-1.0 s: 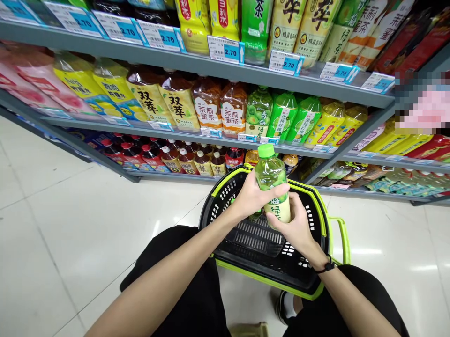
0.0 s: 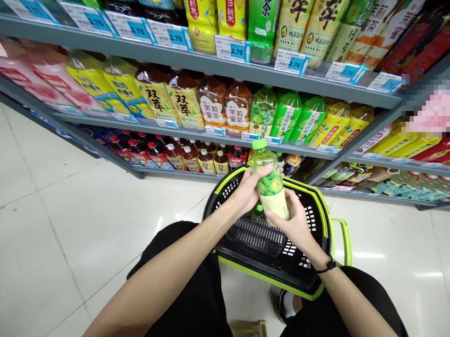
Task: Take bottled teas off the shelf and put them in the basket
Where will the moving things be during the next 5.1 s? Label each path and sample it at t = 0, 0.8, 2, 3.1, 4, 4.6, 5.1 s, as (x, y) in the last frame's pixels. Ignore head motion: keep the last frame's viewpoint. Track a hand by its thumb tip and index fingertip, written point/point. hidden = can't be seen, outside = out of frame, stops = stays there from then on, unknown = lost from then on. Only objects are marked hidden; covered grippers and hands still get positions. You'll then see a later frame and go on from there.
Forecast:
green plum tea bottle with green cap: (269, 183) (268, 197) (270, 197) (271, 198) (271, 198) (275, 200) (274, 196)
left hand: (274, 166)/(276, 169) (268, 174)/(284, 178) (274, 175)/(282, 183) (281, 179)/(285, 186) (281, 179)/(284, 189) (278, 172)/(289, 177) (287, 176)/(282, 160)
right hand: (266, 213)/(275, 190) (255, 232)/(263, 198) (257, 229)/(263, 206) (254, 225)/(263, 203) (254, 226)/(262, 203) (263, 229)/(262, 214) (291, 190)/(254, 206)

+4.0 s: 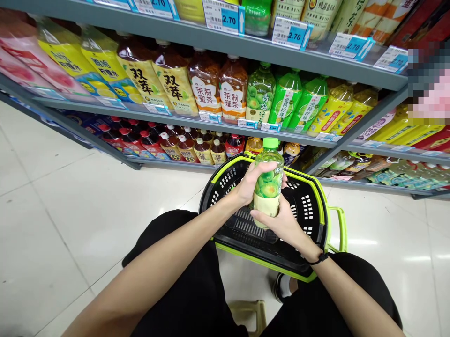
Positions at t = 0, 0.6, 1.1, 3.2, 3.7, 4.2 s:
green plum tea bottle with green cap: (267, 183) (271, 185) (269, 180) hidden (275, 214) (285, 222)
left hand: (278, 163)/(281, 175) (274, 156)/(287, 163) (284, 160)/(279, 145) unknown
right hand: (250, 213)/(259, 190) (259, 215)/(258, 201) (288, 176)/(251, 194) (306, 210)/(305, 205) (300, 207)/(298, 206) (283, 209)/(281, 205)

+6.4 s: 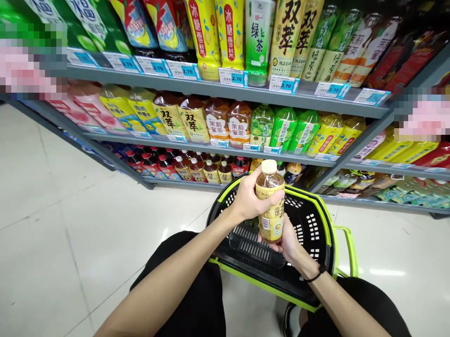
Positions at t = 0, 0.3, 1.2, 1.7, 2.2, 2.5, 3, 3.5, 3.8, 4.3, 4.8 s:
left hand: (282, 194)/(278, 177) (276, 185)/(273, 172) (277, 186)/(274, 175) (278, 186)/(274, 174) stops
right hand: (278, 210)/(258, 226) (277, 212)/(261, 231) (276, 214)/(257, 232) (276, 214)/(256, 230) (276, 214)/(258, 231) (276, 214)/(261, 235) (275, 214)/(257, 237) (275, 215)/(258, 236) stops

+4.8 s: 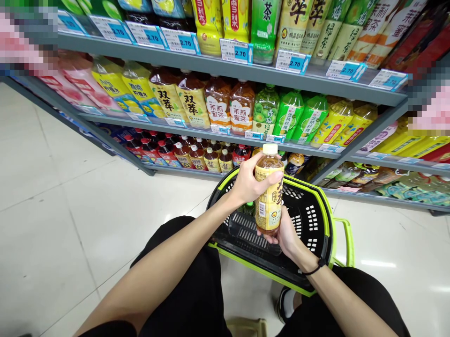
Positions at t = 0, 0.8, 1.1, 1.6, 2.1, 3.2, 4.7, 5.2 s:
left hand: (283, 175)/(280, 160) (282, 177)/(280, 160) (283, 177)/(280, 159) (283, 178)/(280, 159) (283, 178)/(279, 156) (284, 179)/(279, 151) (284, 181)/(282, 158) (286, 184)/(283, 158)

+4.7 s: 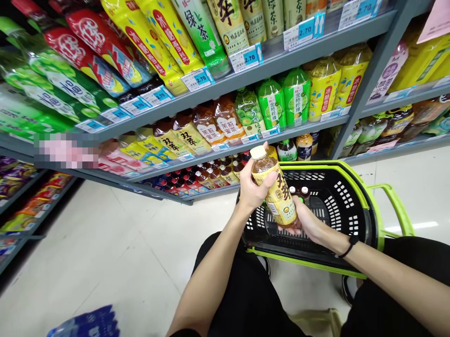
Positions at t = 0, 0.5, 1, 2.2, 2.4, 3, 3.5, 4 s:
yellow-label tea bottle with white cap: (274, 188) (276, 190) (278, 190) (265, 176) (267, 172) (271, 174) (269, 173) (274, 176)
left hand: (277, 174)/(272, 150) (280, 176)/(273, 150) (281, 176)/(277, 156) (245, 154)/(252, 147) (234, 149)/(253, 147) (229, 149)/(254, 143) (230, 150)/(251, 139) (255, 156)/(260, 148)
right hand: (287, 197)/(275, 217) (288, 197)/(279, 220) (288, 198)/(280, 222) (287, 187)/(285, 186) (288, 190)/(299, 172) (293, 193)/(303, 168) (298, 172)/(289, 180) (296, 183)/(284, 194)

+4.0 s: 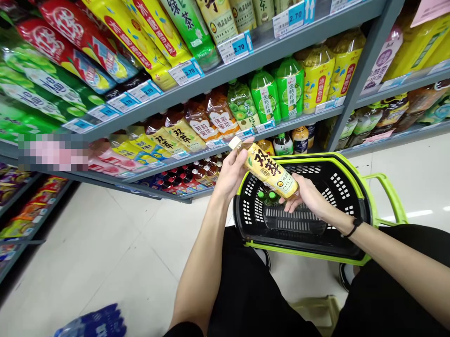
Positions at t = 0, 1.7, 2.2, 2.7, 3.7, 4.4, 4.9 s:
yellow-label tea bottle with white cap: (266, 168) hidden hidden (314, 198) (312, 201) stops
yellow-label tea bottle with white cap: (217, 17) (217, 17) (217, 17) (217, 17) (217, 17) outside (269, 144)
right hand: (291, 176)/(280, 187) (362, 159)/(351, 170) (353, 159)/(346, 172) (341, 162)/(337, 172) (313, 172)/(311, 177) (310, 173)/(307, 178) (297, 159)/(284, 170)

